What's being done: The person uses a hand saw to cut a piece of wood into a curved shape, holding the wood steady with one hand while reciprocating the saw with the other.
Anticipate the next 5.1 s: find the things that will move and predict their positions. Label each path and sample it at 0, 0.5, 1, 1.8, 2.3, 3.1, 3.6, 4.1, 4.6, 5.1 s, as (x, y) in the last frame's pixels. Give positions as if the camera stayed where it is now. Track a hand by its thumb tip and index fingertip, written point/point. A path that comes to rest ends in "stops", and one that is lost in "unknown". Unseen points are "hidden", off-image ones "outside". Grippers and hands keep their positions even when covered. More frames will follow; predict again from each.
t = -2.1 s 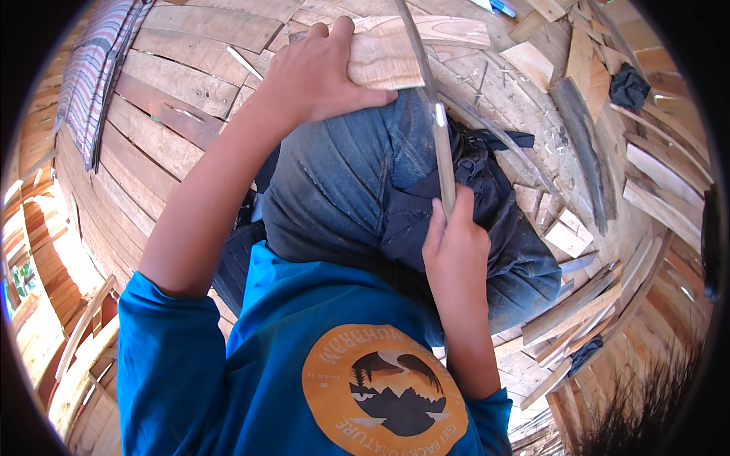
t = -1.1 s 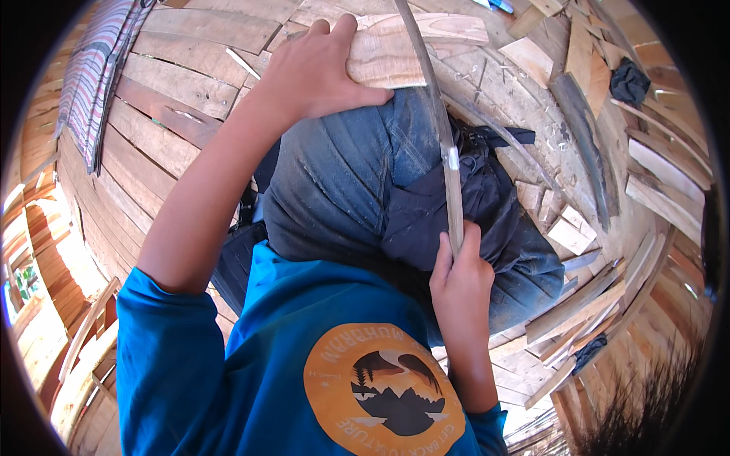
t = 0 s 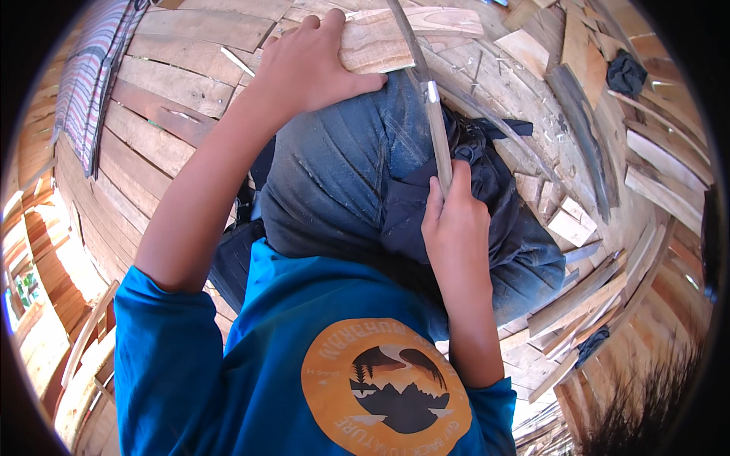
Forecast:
hand saw with wooden handle: (431, 92) (432, 96) (445, 122) (440, 109) (455, 126) (459, 123) (481, 171) (471, 166) (455, 109) (456, 113)
short flat piece of wood: (364, 47) (365, 48) (365, 49) (364, 48) (370, 49) (371, 45) (372, 41) (381, 46) (375, 44) (374, 45)
right hand: (435, 189)/(444, 184) (437, 193)/(447, 183) (441, 207)/(453, 196) (442, 201)/(451, 194) (452, 211)/(463, 197) (455, 212)/(464, 201) (465, 239)/(475, 227) (457, 232)/(468, 218) (453, 196)/(462, 183) (453, 198)/(462, 185)

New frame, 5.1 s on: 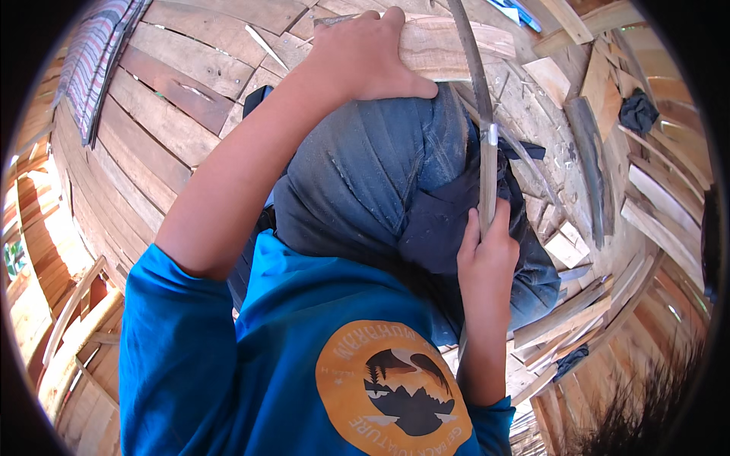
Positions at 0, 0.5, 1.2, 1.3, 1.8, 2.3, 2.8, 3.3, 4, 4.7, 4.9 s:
hand saw with wooden handle: (489, 135) (490, 155) (486, 125) (488, 152) (489, 178) (483, 146) (485, 143) (487, 150) (488, 158) (494, 145) (504, 162)
short flat piece of wood: (421, 52) (419, 53) (412, 44) (411, 48) (416, 53) (414, 47) (413, 51) (417, 51) (421, 50) (424, 58) (427, 66)
right hand: (474, 216)/(484, 204) (471, 232)/(482, 221) (472, 215)/(482, 203) (473, 230)/(483, 218) (473, 241)/(483, 227) (466, 226)/(475, 216) (470, 225)/(480, 214) (469, 227)/(477, 218) (467, 239)/(477, 229) (476, 229)/(487, 218) (481, 239)/(491, 230)

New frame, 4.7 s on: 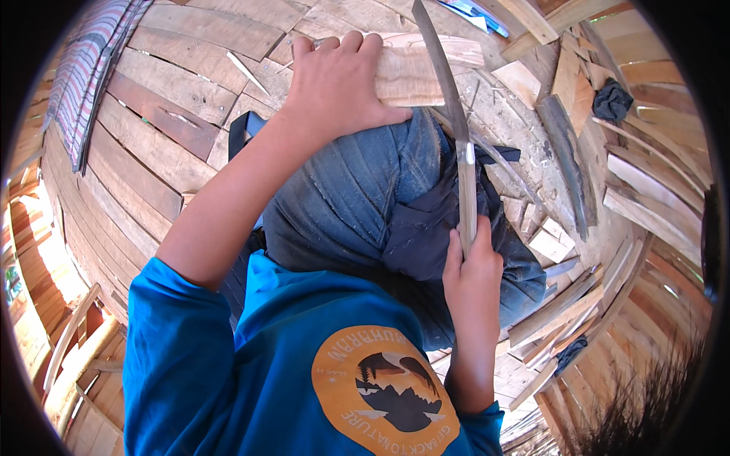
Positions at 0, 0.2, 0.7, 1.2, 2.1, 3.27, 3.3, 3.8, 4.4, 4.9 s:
hand saw with wooden handle: (465, 153) (476, 169) (467, 172) (479, 192) (475, 189) (489, 221) (488, 222) (486, 219) (470, 147) (472, 135)
left hand: (390, 109)/(367, 50) (395, 111)/(370, 50) (397, 112)/(367, 51) (397, 105)/(363, 51) (399, 108)/(368, 55) (399, 106)/(366, 49) (399, 106)/(366, 49) (400, 105)/(364, 50) (398, 105)/(363, 52) (406, 107)/(369, 53)
right hand: (454, 234)/(464, 223) (460, 243)/(469, 233) (451, 251)/(462, 239) (458, 254)/(465, 251) (457, 254)/(466, 254) (467, 277)/(471, 279) (466, 277)/(471, 279) (467, 276)/(474, 279) (455, 231)/(465, 229) (455, 210)/(467, 208)

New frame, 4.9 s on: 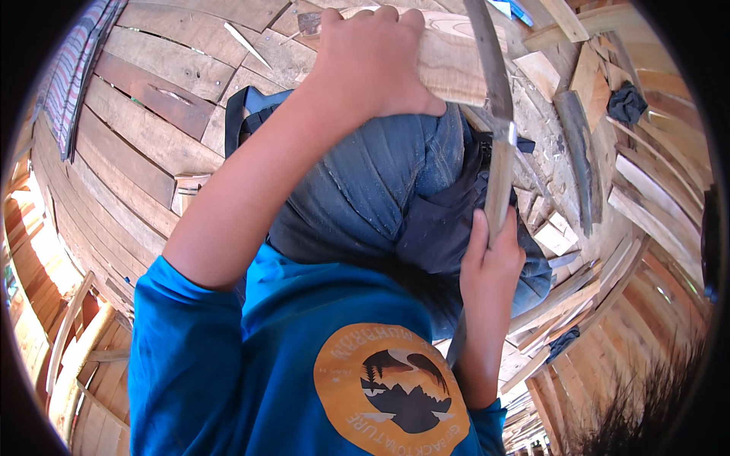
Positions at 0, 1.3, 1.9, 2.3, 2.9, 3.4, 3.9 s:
hand saw with wooden handle: (503, 131) (502, 164) (497, 124) (498, 123) (502, 146) (503, 136) (502, 133)
right hand: (479, 210)/(490, 207) (472, 227)/(482, 223) (471, 207)/(481, 201) (471, 209)/(483, 205) (474, 222)/(484, 218) (475, 220)/(488, 213) (475, 213)/(488, 208)

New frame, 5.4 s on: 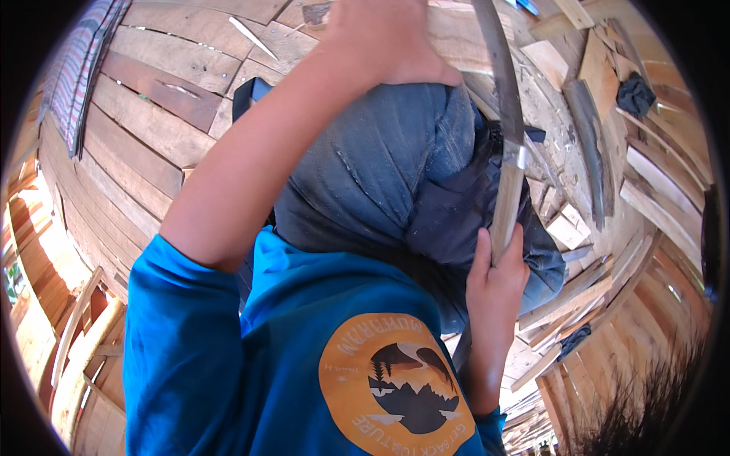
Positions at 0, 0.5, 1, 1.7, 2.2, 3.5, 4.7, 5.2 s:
hand saw with wooden handle: (514, 155) (512, 104) (516, 113) (502, 153) (495, 122) (591, 268) (594, 227) (509, 152)
short flat piece of wood: (447, 39) (444, 37) (447, 37) (436, 39) (432, 41) (594, 143) (598, 148) (456, 51)
left hand: (450, 65)/(395, 14) (446, 64)/(392, 11) (446, 57)/(392, 7) (434, 70)/(394, 15) (428, 70)/(394, 15) (571, 164)/(595, 116) (580, 168)/(589, 117) (471, 104)/(428, 22)
right hand: (487, 226)/(498, 220) (487, 203)/(497, 195) (486, 212)/(499, 205) (490, 240)/(471, 253) (498, 197)/(471, 230) (555, 298)/(535, 300) (581, 259)/(558, 264) (524, 204)/(483, 222)

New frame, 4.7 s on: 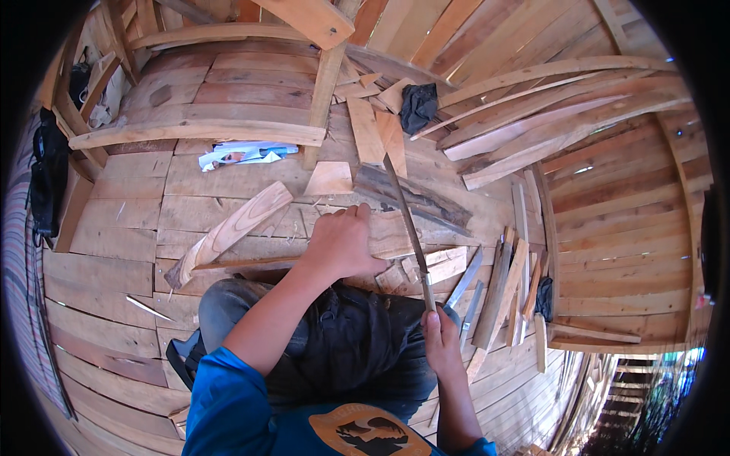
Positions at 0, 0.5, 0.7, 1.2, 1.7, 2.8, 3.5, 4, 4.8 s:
hand saw with wooden handle: (425, 279) (318, 313) (303, 317) (303, 314) (303, 317) (292, 322) (288, 334) (266, 319) (266, 316)
short flat piece of wood: (380, 235) (246, 291) (230, 304) (235, 299) (237, 302) (228, 297) (227, 301) (222, 296) (227, 300)
left hand: (377, 264)/(358, 221) (275, 315)/(223, 283) (262, 321)/(205, 296) (264, 317)/(205, 298) (262, 318)/(205, 298) (248, 318)/(201, 302) stops
right hand: (430, 311)/(423, 324) (345, 337)/(342, 357) (330, 340)/(332, 361) (327, 334)/(334, 355) (326, 340)/(336, 357) (315, 347)/(328, 361) (311, 357)/(329, 367) (297, 348)/(316, 358) (295, 343)/(313, 354)

